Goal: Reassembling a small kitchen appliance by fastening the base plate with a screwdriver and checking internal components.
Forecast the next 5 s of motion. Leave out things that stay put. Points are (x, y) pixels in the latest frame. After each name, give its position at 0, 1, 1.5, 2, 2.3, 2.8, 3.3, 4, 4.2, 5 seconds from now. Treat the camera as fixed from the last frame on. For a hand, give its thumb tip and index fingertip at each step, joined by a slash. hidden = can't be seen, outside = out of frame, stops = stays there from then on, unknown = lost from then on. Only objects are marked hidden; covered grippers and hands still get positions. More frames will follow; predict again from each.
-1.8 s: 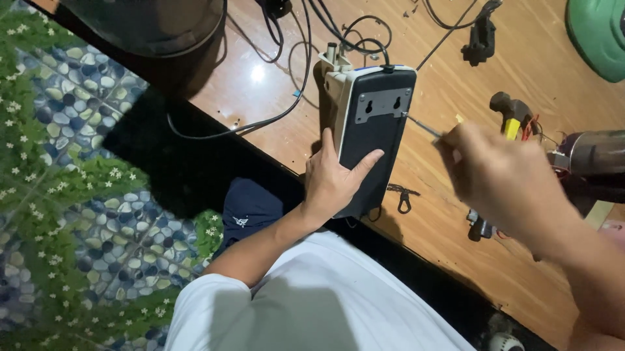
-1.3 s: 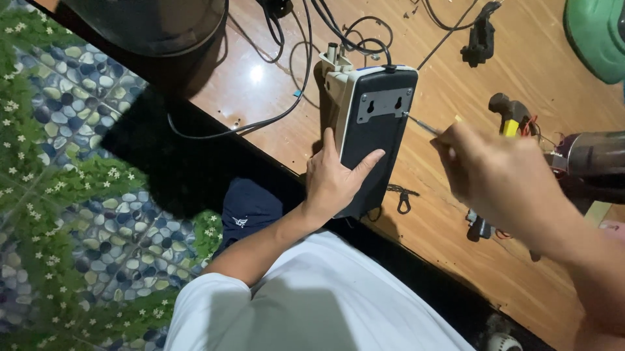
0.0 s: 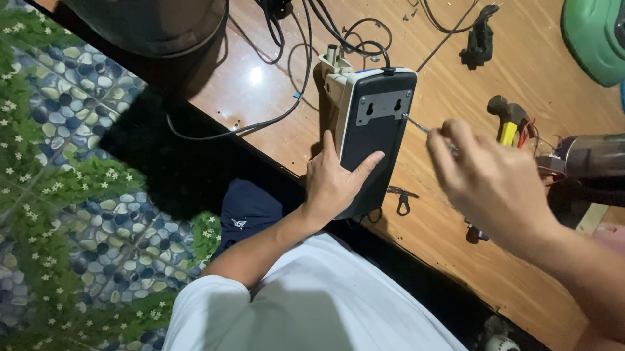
clear-handled screwdriver: (445, 142) (445, 143) (449, 144) (445, 144) (450, 141) (452, 140) (455, 134) (453, 138) (455, 132) (449, 135)
right hand: (454, 138)/(444, 120) (455, 158)/(448, 140) (463, 159)/(466, 144) (449, 149)/(462, 142) (460, 156)/(472, 141) (460, 150)/(474, 136) (460, 140)/(485, 143) (471, 145)/(468, 135) (459, 139)/(479, 138) (456, 143)/(462, 129)

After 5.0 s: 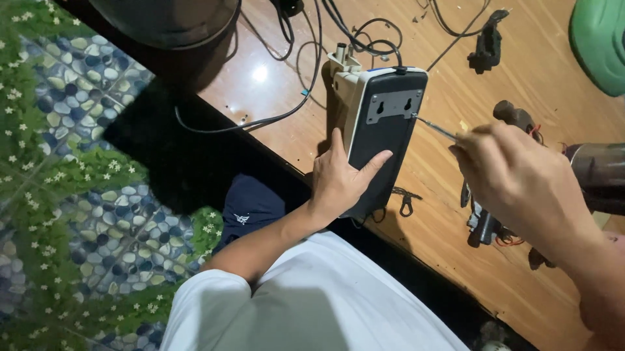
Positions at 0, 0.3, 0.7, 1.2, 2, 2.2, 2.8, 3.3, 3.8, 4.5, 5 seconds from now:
black and white appliance base with cord: (379, 141) (381, 141) (383, 139) (383, 138) (368, 137) (369, 134) (372, 129) (377, 135) (369, 127) stops
clear-handled screwdriver: (460, 140) (465, 134) (463, 138) (467, 139) (464, 135) (466, 134) (478, 125) (486, 129) (468, 125) (467, 125) (460, 129)
left hand: (386, 154)/(344, 136) (388, 155)/(347, 139) (389, 153)/(350, 137) (390, 152)/(350, 137) (394, 144)/(333, 118) (392, 140)/(346, 115) (399, 134)/(356, 107) (389, 140)/(368, 119) (380, 136)/(357, 115) stops
right hand: (466, 149)/(473, 135) (470, 145)/(484, 142) (469, 153)/(477, 145) (474, 151)/(479, 142) (457, 136)/(464, 117) (464, 132)/(461, 139) (460, 118)/(467, 120) (458, 127)/(507, 102) (462, 126)/(478, 126) (468, 129)/(479, 122) (458, 139)/(478, 118)

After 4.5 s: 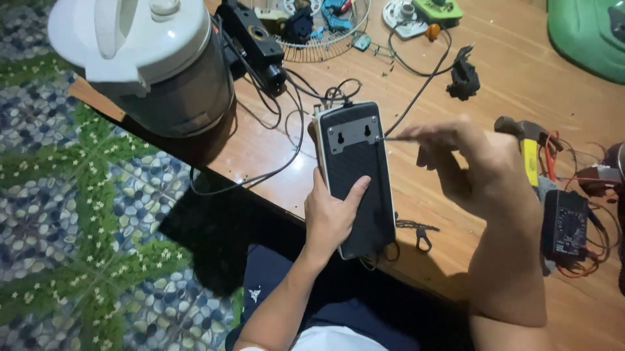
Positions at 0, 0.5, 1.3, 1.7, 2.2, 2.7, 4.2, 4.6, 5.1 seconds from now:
right hand: (428, 145)/(425, 131) (423, 156)/(422, 128) (450, 146)/(443, 133) (431, 151)/(438, 132) (437, 154)/(440, 135) (426, 151)/(438, 132) (414, 152)/(432, 152) (438, 143)/(435, 130) (431, 153)/(438, 137)

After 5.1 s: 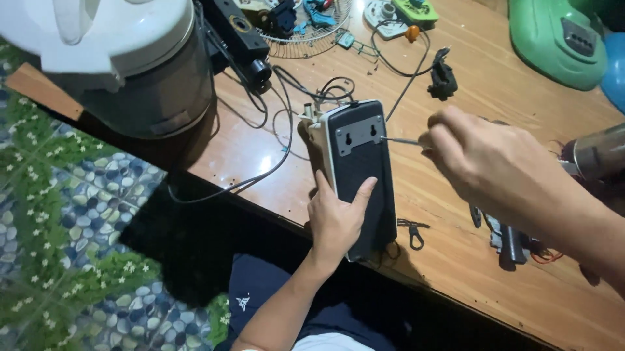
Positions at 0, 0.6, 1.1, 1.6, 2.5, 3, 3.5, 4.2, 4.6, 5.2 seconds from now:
clear-handled screwdriver: (428, 144) (429, 142) (429, 144) (433, 139) (441, 140) (443, 144) (441, 150) (440, 144) (438, 150) (432, 150)
right hand: (437, 149)/(443, 134) (442, 149)/(439, 137) (443, 151)/(438, 142) (436, 147)/(443, 137) (435, 145)/(450, 132) (440, 155)/(443, 145) (436, 154)/(448, 152) (438, 149)/(451, 146) (465, 160)/(445, 145) (443, 160)/(442, 153)

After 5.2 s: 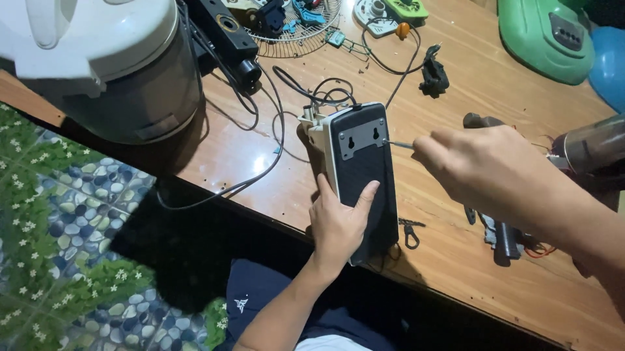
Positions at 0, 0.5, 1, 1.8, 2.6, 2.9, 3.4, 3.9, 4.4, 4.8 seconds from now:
clear-handled screwdriver: (426, 149) (426, 151) (425, 150) (431, 152) (435, 159) (436, 156) (437, 152) (439, 150) (436, 154) (437, 149)
right hand: (437, 159)/(436, 152) (445, 162)/(434, 150) (441, 159)/(431, 152) (432, 158)/(437, 148) (451, 172)/(447, 155) (442, 165)/(459, 158) (453, 157)/(457, 155) (453, 155)/(461, 155) (446, 162)/(460, 161) (448, 155)/(459, 148)

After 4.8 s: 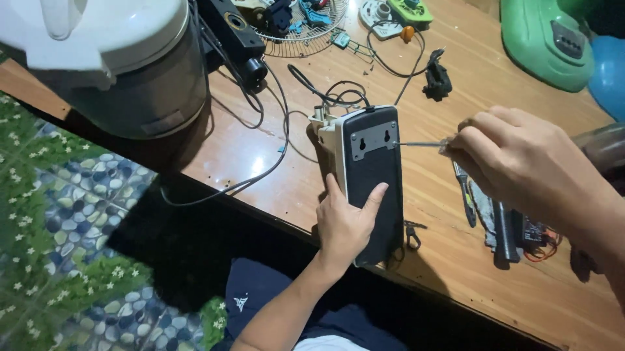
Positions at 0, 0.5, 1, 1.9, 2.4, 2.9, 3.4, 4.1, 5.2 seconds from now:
black and white appliance base with cord: (367, 183) (367, 182) (367, 185) (370, 186) (369, 185) (370, 185) (368, 184) (358, 177) (496, 165)
clear-handled screwdriver: (444, 145) (445, 153) (443, 153) (448, 154) (448, 150) (446, 151) (447, 153) (412, 204) hidden
left hand: (382, 187)/(344, 183) (383, 187)/(343, 181) (384, 190)/(346, 182) (386, 189)/(348, 184) (385, 189)/(347, 184) (386, 189)/(351, 185) (384, 187)/(349, 183) (375, 184)/(358, 170) (266, 213)/(266, 214)
right hand: (455, 152)/(467, 145) (458, 165)/(463, 142) (460, 164)/(456, 156) (458, 172)/(462, 147) (454, 166)/(455, 149) (448, 162)/(458, 156) (444, 162)/(459, 149) (398, 216)/(404, 197) (505, 205)/(532, 208)

